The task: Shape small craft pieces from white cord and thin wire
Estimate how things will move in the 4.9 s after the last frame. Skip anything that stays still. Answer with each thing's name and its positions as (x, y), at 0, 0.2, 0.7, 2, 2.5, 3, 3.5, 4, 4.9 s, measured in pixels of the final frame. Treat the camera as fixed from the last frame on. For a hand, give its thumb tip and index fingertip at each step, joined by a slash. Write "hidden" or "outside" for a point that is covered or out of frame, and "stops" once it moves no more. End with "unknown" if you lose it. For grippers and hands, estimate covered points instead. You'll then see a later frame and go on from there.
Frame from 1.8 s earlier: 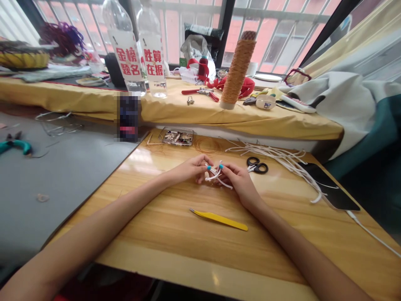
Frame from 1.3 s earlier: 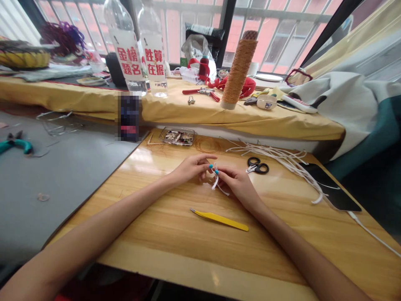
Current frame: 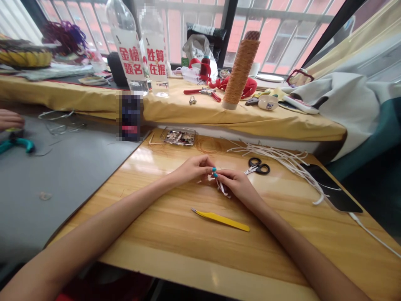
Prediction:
white cord piece: (220, 184) (220, 187) (218, 189) (224, 166) (231, 163) (273, 151) (293, 150) (237, 196) (240, 182)
left hand: (215, 170)/(213, 170) (214, 171)/(213, 171) (211, 169)/(213, 173) (214, 150)/(214, 153) unknown
right hand: (216, 175)/(210, 178) (216, 177)/(211, 180) (216, 179)/(211, 185) (228, 170)/(222, 169) (235, 166)/(232, 169) (278, 159)/(269, 154) (295, 150)/(277, 153) (229, 186)/(224, 189) (232, 174)/(231, 174)

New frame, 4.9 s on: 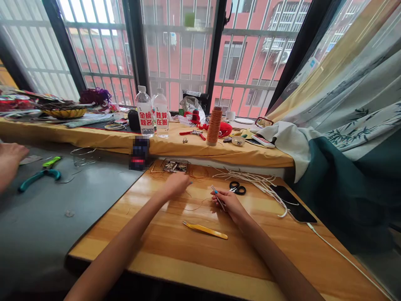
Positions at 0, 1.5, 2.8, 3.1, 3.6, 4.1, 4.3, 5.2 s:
white cord piece: (219, 199) (213, 193) (213, 189) (214, 190) (210, 194) (214, 193) (216, 189) (216, 189)
thin golden wire: (190, 201) (209, 195) (210, 189) (211, 190) (206, 194) (211, 191) stops
left hand: (192, 186)/(188, 190) (211, 189)/(213, 192) (211, 189)/(212, 190) (214, 194)/(215, 189) (206, 193)/(207, 196) (212, 196)/(211, 198) (213, 194)/(213, 199) (212, 194)/(214, 197)
right hand: (212, 193)/(212, 194) (211, 191)/(213, 198) (214, 186)/(214, 188) (216, 187)/(217, 189) (212, 191)/(215, 194) (215, 191)/(217, 193) (218, 186)/(222, 189) (219, 185)/(223, 189)

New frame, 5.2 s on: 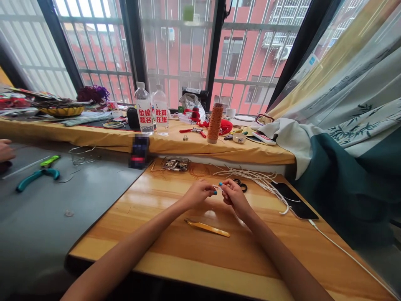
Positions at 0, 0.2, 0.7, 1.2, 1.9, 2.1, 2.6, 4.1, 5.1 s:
white cord piece: (217, 187) (216, 188) (214, 196) (218, 186) (217, 188) (225, 192) (223, 179) (221, 203) (219, 181)
thin golden wire: (215, 188) (214, 189) (214, 188) (215, 187) (219, 189) (220, 189) (213, 188) (217, 197) (208, 190)
left hand: (214, 191)/(216, 194) (214, 192)/(215, 195) (210, 195)/(209, 196) (214, 192)/(216, 191) (211, 190)/(213, 190) (213, 191)/(216, 193) (212, 186)/(214, 190) (212, 202)/(217, 207) (206, 186)/(207, 192)
right hand: (220, 183)/(225, 186) (218, 186)/(222, 189) (215, 194)/(217, 197) (220, 183)/(223, 187) (219, 186)/(224, 188) (225, 183)/(226, 185) (214, 192)/(213, 197) (217, 188)/(215, 192) (212, 197)/(211, 201)

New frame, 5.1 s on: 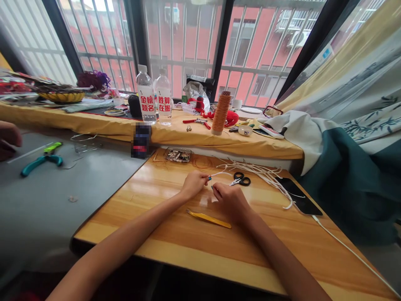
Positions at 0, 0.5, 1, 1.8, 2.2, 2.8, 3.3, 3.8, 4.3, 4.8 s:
white cord piece: (222, 174) (234, 206) (219, 166) (236, 202) (236, 202) (238, 196) (222, 184) (220, 179) (221, 179) (223, 178)
thin golden wire: (211, 182) (224, 189) (214, 177) (223, 187) hidden hidden hidden hidden hidden hidden
left hand: (210, 178)/(210, 184) (216, 195)/(223, 198) (212, 173)/(213, 179) (219, 191)/(222, 191) (217, 187)/(223, 189) (220, 187)/(221, 191) (218, 183)/(219, 188) (218, 180)/(217, 184) (219, 181)/(220, 184) (216, 179)/(222, 181)
right hand: (216, 189)/(214, 193) (223, 179)/(220, 184) (219, 182)/(217, 186) (222, 180)/(218, 182) (220, 184)/(216, 189) (224, 182)/(222, 184) (225, 186)/(222, 190) (222, 180)/(217, 182) (223, 179)/(220, 184) (224, 175)/(223, 183)

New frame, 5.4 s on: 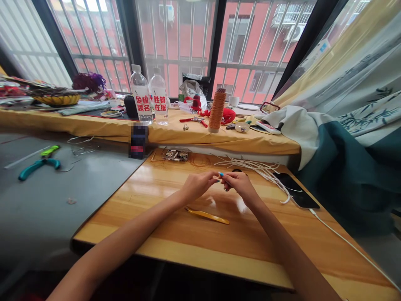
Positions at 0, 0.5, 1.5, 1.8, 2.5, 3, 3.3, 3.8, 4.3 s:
left hand: (217, 181)/(219, 176) (215, 173)/(216, 173) stops

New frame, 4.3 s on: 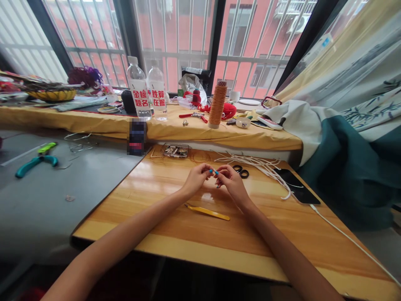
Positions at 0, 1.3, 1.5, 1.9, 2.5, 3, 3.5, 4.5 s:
white cord piece: (215, 173) (220, 183) (220, 183) (217, 186) (212, 184) (219, 184) (208, 183) (221, 185)
left hand: (213, 171)/(213, 171) (213, 172)/(214, 171) (213, 172)/(214, 171) (212, 173)/(214, 172) (207, 172)/(211, 172) (209, 180)/(214, 178) (209, 181)/(209, 179) (207, 177)/(210, 177)
right hand: (216, 172)/(218, 172) (219, 170)/(219, 172) (218, 170)/(219, 173) (219, 173)/(218, 176) (221, 171)/(221, 174) (222, 171)/(224, 173) (215, 175)/(219, 175) (223, 168)/(225, 171)

